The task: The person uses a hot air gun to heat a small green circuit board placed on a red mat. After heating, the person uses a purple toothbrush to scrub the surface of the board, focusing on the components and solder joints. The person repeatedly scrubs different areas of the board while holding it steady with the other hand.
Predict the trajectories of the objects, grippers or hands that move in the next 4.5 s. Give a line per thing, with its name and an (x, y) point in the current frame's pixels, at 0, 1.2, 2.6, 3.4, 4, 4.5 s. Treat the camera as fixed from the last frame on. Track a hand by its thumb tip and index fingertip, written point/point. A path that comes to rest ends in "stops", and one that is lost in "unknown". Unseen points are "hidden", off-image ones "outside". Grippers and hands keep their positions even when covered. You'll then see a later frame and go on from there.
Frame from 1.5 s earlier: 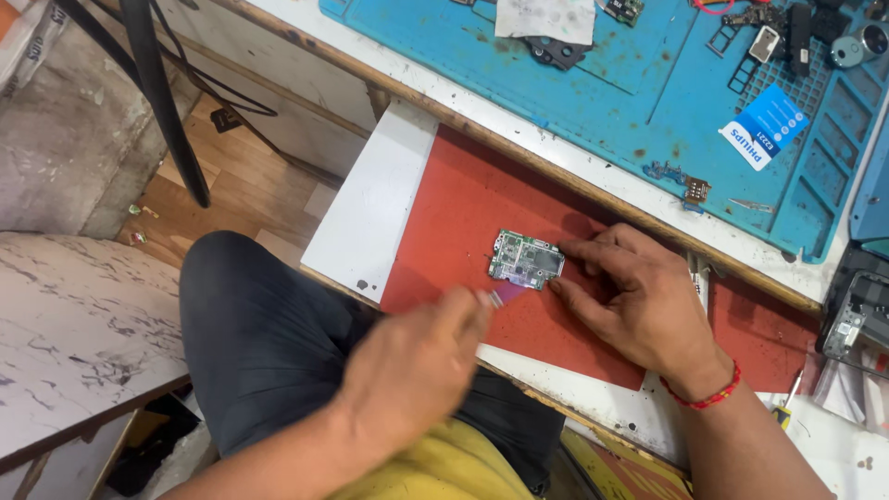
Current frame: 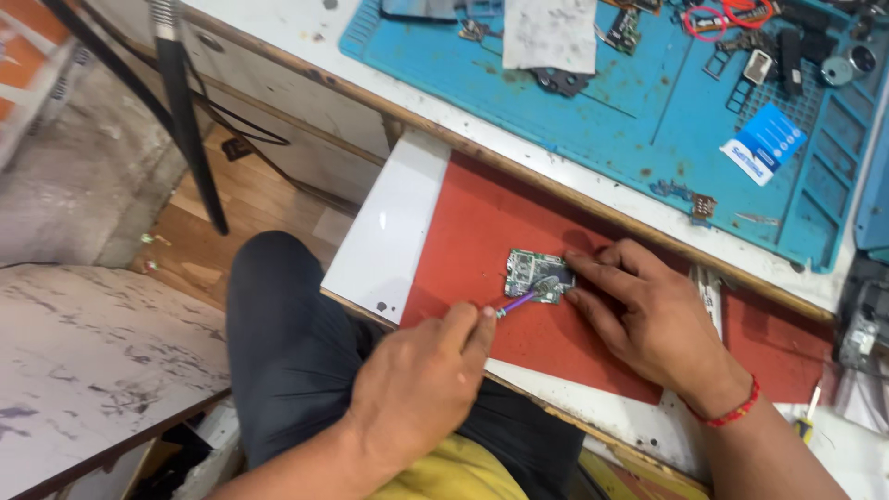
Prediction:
purple toothbrush: (503, 311) (482, 300) (499, 310) (502, 310) stops
small green circuit board: (538, 275) (537, 281) (525, 281) (528, 293) stops

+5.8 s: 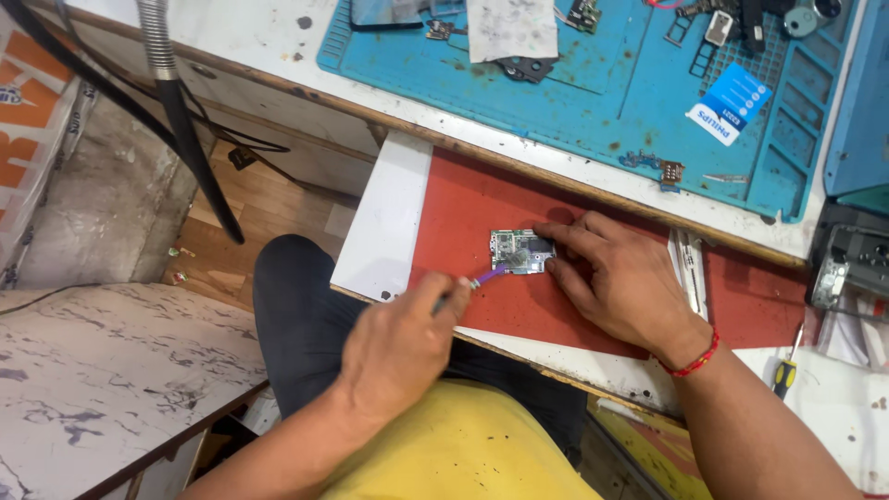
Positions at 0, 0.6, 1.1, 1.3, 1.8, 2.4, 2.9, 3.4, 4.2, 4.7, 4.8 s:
purple toothbrush: (476, 282) (460, 264) (482, 305) (476, 297) (587, 279) (555, 254) (537, 256) (531, 263) (549, 264) (555, 238) (517, 266)
left hand: (449, 306)/(459, 277) (434, 297)/(442, 269) (466, 332)/(470, 311) (460, 301)/(486, 291) (504, 279)/(483, 203) (508, 283)/(482, 239) (512, 281)/(481, 237) (511, 280)/(478, 238) (508, 284)/(484, 227) (506, 285)/(483, 238) (504, 282)/(483, 236)
right hand: (556, 264)/(544, 229) (550, 266)/(542, 231) (557, 274)/(561, 242) (504, 343)/(509, 329) (601, 324)/(596, 278) (574, 322)/(554, 264) (577, 309)/(556, 254) (569, 310)/(549, 254) (592, 323)/(567, 259) (583, 320)/(551, 248) (578, 327)/(542, 255)

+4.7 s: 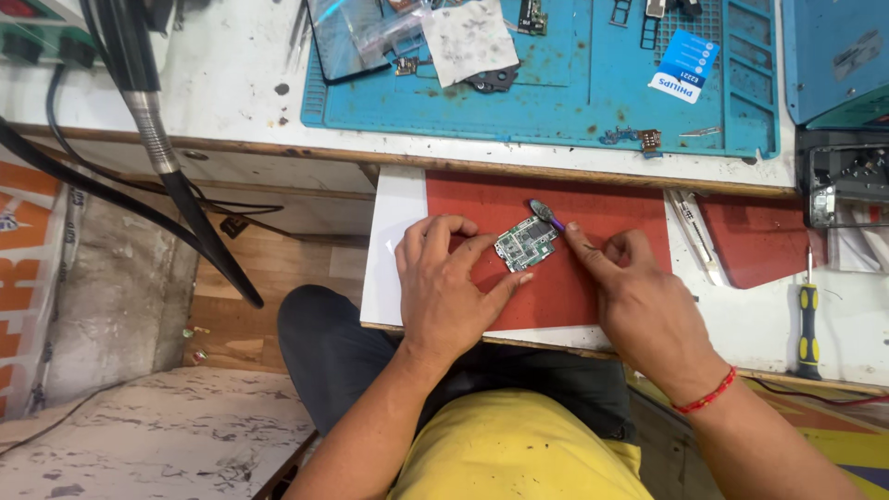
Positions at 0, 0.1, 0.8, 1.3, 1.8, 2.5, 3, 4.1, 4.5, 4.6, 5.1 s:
purple toothbrush: (561, 228) (533, 262) (545, 249) (564, 245) (556, 243) (561, 250) (562, 250) (558, 236) (554, 241) (541, 261) (572, 226)
left hand: (528, 282)/(496, 243) (525, 280)/(495, 241) (520, 277)/(495, 239) (518, 277)/(494, 240) (521, 276)/(496, 238) (519, 276)/(494, 239) (518, 274)/(496, 236) (520, 274)/(496, 234) (523, 275)/(497, 236) (523, 276)/(496, 235) (517, 278)/(491, 224)
right hand: (606, 297)/(560, 238) (603, 305)/(554, 247) (597, 298)/(559, 243) (614, 303)/(573, 246) (614, 289)/(574, 236) (624, 294)/(576, 245) (623, 287)/(574, 240) (613, 284)/(561, 243) (618, 285)/(559, 242) (617, 308)/(558, 257) (610, 283)/(568, 231)

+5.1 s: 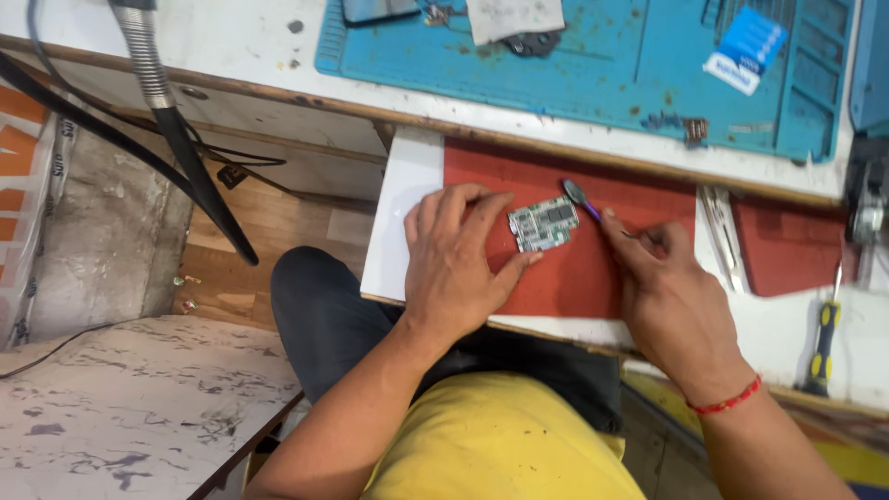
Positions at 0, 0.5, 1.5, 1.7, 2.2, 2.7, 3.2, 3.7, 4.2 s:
purple toothbrush: (594, 212) (575, 220) (535, 232) (567, 269) (575, 265) (548, 248) (551, 255) (576, 248) (569, 242)
left hand: (530, 263)/(508, 204) (545, 266)/(509, 222) (541, 274)/(510, 220) (546, 274)/(513, 222) (545, 272)/(512, 217) (546, 267)/(518, 226) (540, 266)/(513, 225) (533, 262)/(512, 220) (538, 270)/(516, 219)
right hand: (628, 277)/(589, 218) (610, 291)/(583, 232) (594, 292)/(556, 237) (609, 310)/(577, 242) (628, 326)/(591, 259) (615, 302)/(571, 239) (624, 307)/(580, 240) (625, 290)/(594, 236) (615, 287)/(571, 230)

